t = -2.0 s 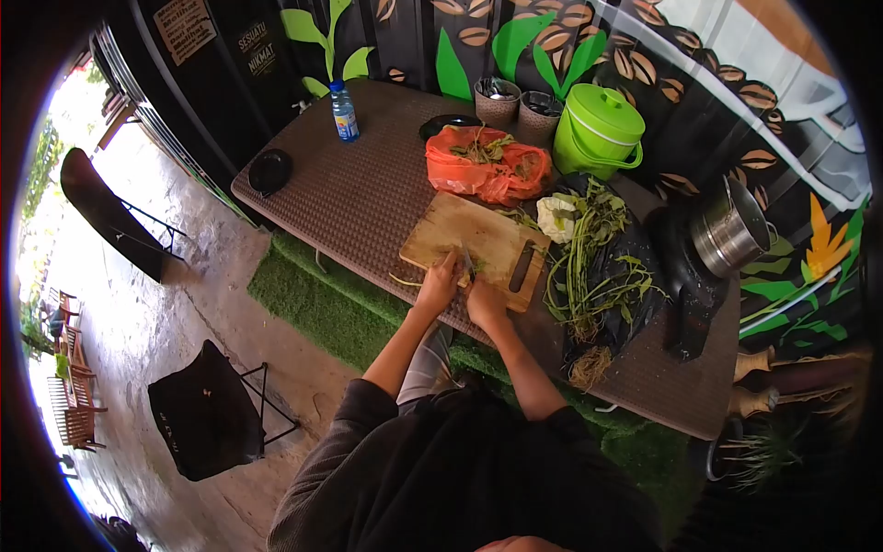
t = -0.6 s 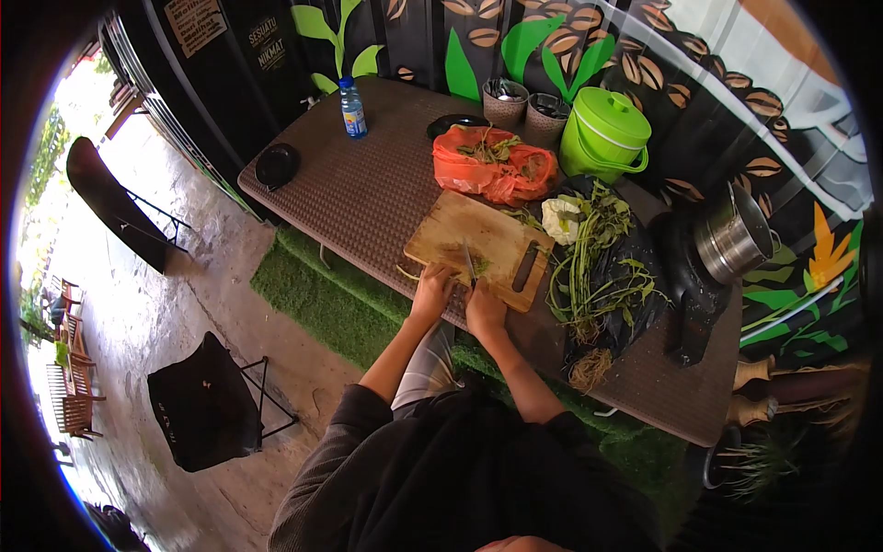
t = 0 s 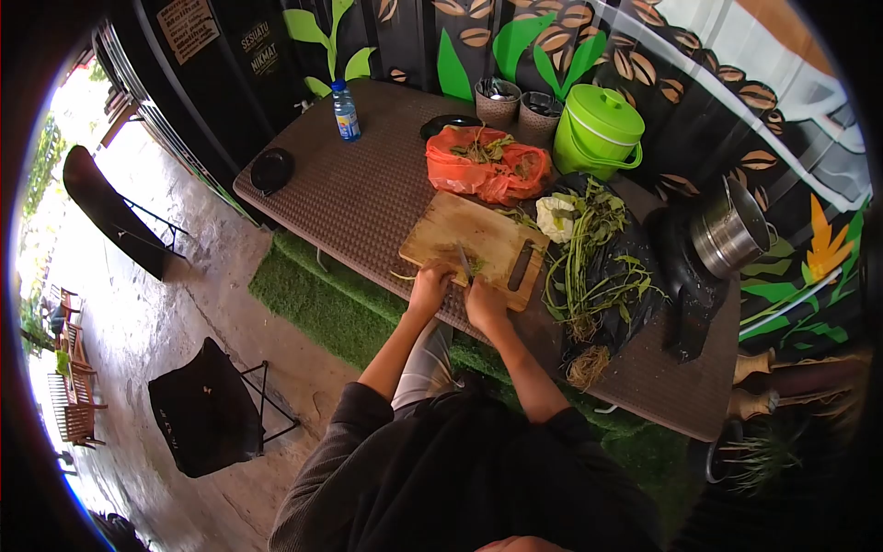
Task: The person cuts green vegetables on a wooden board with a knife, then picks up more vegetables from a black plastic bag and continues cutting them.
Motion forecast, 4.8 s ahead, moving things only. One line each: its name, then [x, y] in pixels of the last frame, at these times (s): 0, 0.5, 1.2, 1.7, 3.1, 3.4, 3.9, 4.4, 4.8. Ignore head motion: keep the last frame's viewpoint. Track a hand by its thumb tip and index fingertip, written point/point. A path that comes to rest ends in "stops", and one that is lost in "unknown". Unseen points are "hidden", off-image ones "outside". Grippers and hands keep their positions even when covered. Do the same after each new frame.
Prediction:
thin bare green stems: [425, 279] [426, 283] [429, 281] [429, 273] [427, 274] [428, 276] [447, 271] stops

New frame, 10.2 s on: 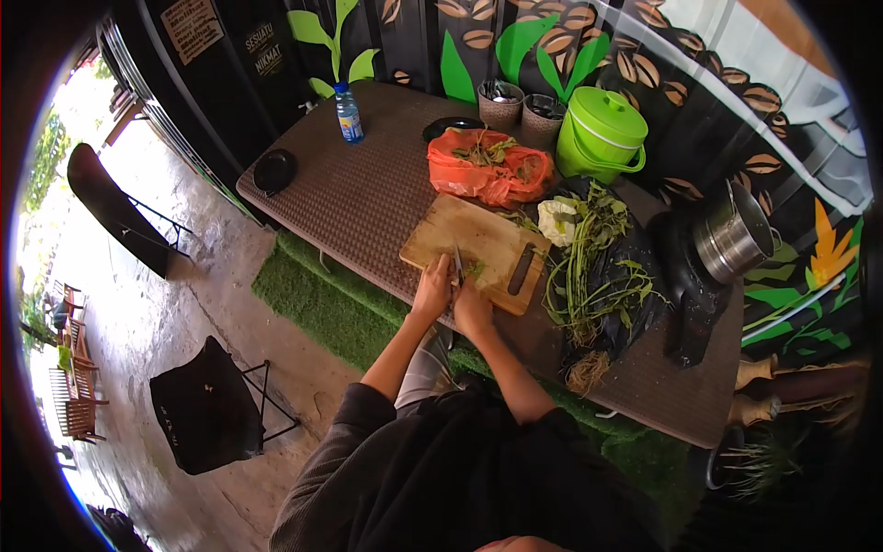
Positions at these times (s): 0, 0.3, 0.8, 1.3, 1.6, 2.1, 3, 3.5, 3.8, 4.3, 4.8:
right hand: [455, 283]/[467, 282] [455, 288]/[467, 282] [466, 289]/[476, 291] [470, 288]/[481, 285] [472, 290]/[484, 280] [465, 287]/[475, 286] [459, 285]/[470, 288] [461, 285]/[473, 286] [456, 286]/[467, 286] [450, 288]/[462, 288] [461, 285]/[470, 287]

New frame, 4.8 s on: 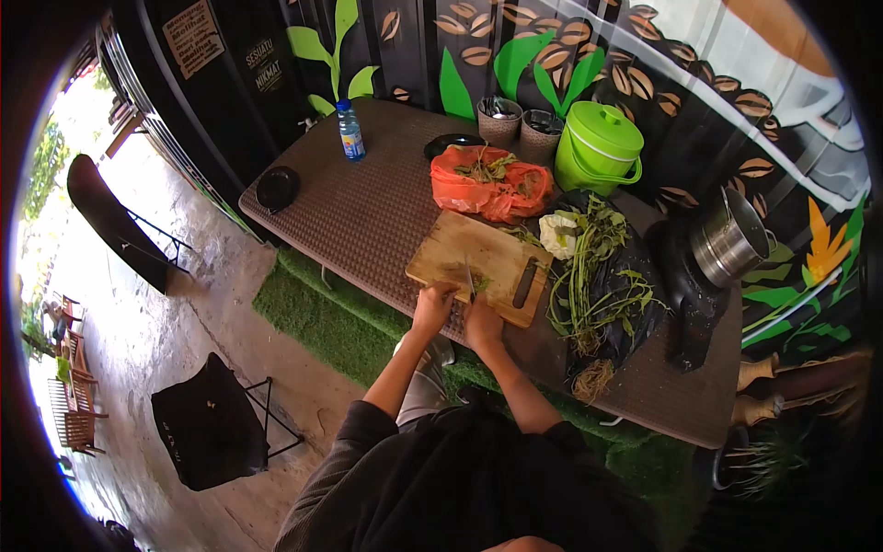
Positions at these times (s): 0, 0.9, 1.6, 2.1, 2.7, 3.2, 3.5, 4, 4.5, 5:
left hand: [451, 289]/[452, 280] [456, 285]/[462, 274] [454, 285]/[455, 275] [451, 281]/[454, 275] [446, 283]/[450, 275] [449, 287]/[447, 279] [443, 284]/[443, 277] [463, 271]/[463, 263] [476, 257]/[483, 247] [495, 276]/[503, 254]
right hand: [468, 300]/[477, 302] [465, 299]/[475, 300] [462, 297]/[473, 296] [457, 302]/[468, 303] [456, 301]/[466, 300] [452, 299]/[465, 295] [454, 296]/[465, 294] [474, 297]/[478, 298] [489, 285]/[478, 294] [496, 288]/[476, 292]

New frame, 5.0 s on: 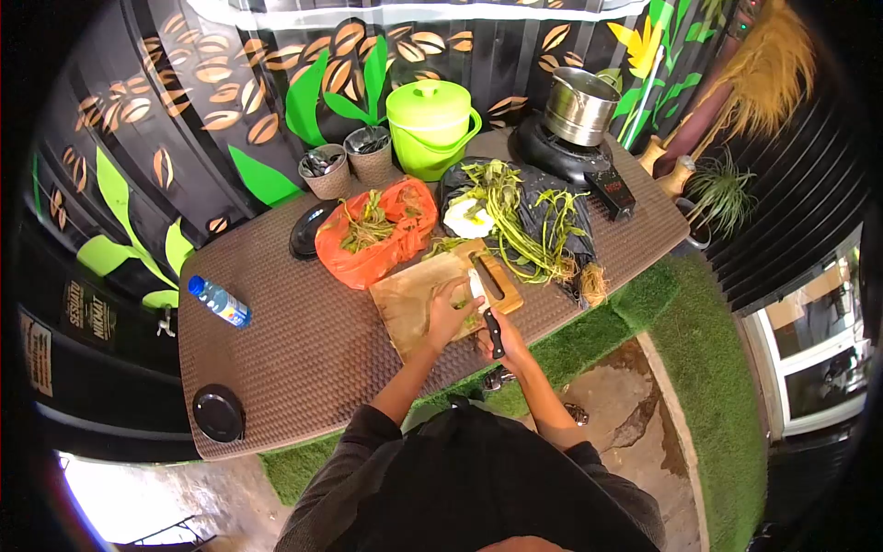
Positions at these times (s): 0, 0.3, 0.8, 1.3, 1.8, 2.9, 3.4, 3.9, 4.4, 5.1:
black-handled kitchen knife: [486, 308] [476, 323] [465, 343] [500, 355] [513, 329] [570, 254] [560, 237] [557, 239] [548, 246] [409, 192]
leafy water spinach sprig: hidden hidden hidden [503, 202] [515, 210] [486, 169] [507, 205] [512, 217] [510, 245] [468, 241]
left hand: [482, 297]/[466, 276] [458, 287]/[448, 281] [469, 287]/[471, 279] [537, 236]/[541, 230] [552, 226]/[547, 227] [506, 181]/[505, 182] [518, 206]/[518, 208] [525, 223]/[524, 221] [530, 230]/[525, 219] [496, 240]/[497, 242]
right hand: [495, 305]/[486, 322] [486, 316]/[477, 333] [475, 344]/[463, 360] [510, 358]/[497, 371] [524, 330]/[511, 345] [563, 262]/[560, 261] [559, 245]/[557, 233] [558, 242]/[552, 238] [547, 243]/[541, 244] [414, 190]/[423, 202]

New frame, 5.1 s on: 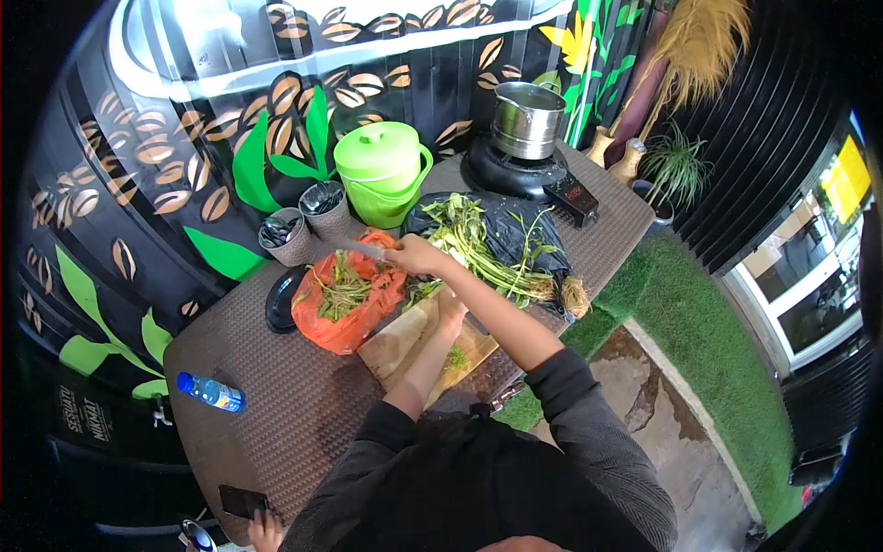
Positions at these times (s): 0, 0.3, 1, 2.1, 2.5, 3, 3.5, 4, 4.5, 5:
black-handled kitchen knife: [378, 253] [513, 245] [531, 331] [529, 320] [531, 330] [534, 328] [537, 320] [529, 324] [530, 328] [530, 319]
leafy water spinach sprig: [444, 286] [478, 289] hidden hidden hidden hidden hidden hidden hidden hidden
long green stalk with sparse leaves: [527, 239] [527, 239] [526, 265] [524, 274] [521, 275] [521, 273] [525, 274] [524, 281] stops
left hand: [472, 280]/[474, 281] [480, 273]/[485, 275] [517, 283]/[515, 279] [516, 289]/[516, 286] [515, 287]/[516, 285] [513, 284]/[517, 281] [514, 288]/[519, 285] [520, 298]/[522, 295] [521, 303]/[524, 301] [520, 305]/[521, 302]
right hand: [382, 250]/[393, 258] [526, 252]/[514, 249] [548, 332]/[548, 311] [544, 326]/[538, 312] [547, 330]/[542, 310] [546, 332]/[534, 318] [554, 324]/[544, 309] [547, 326]/[544, 304] stops

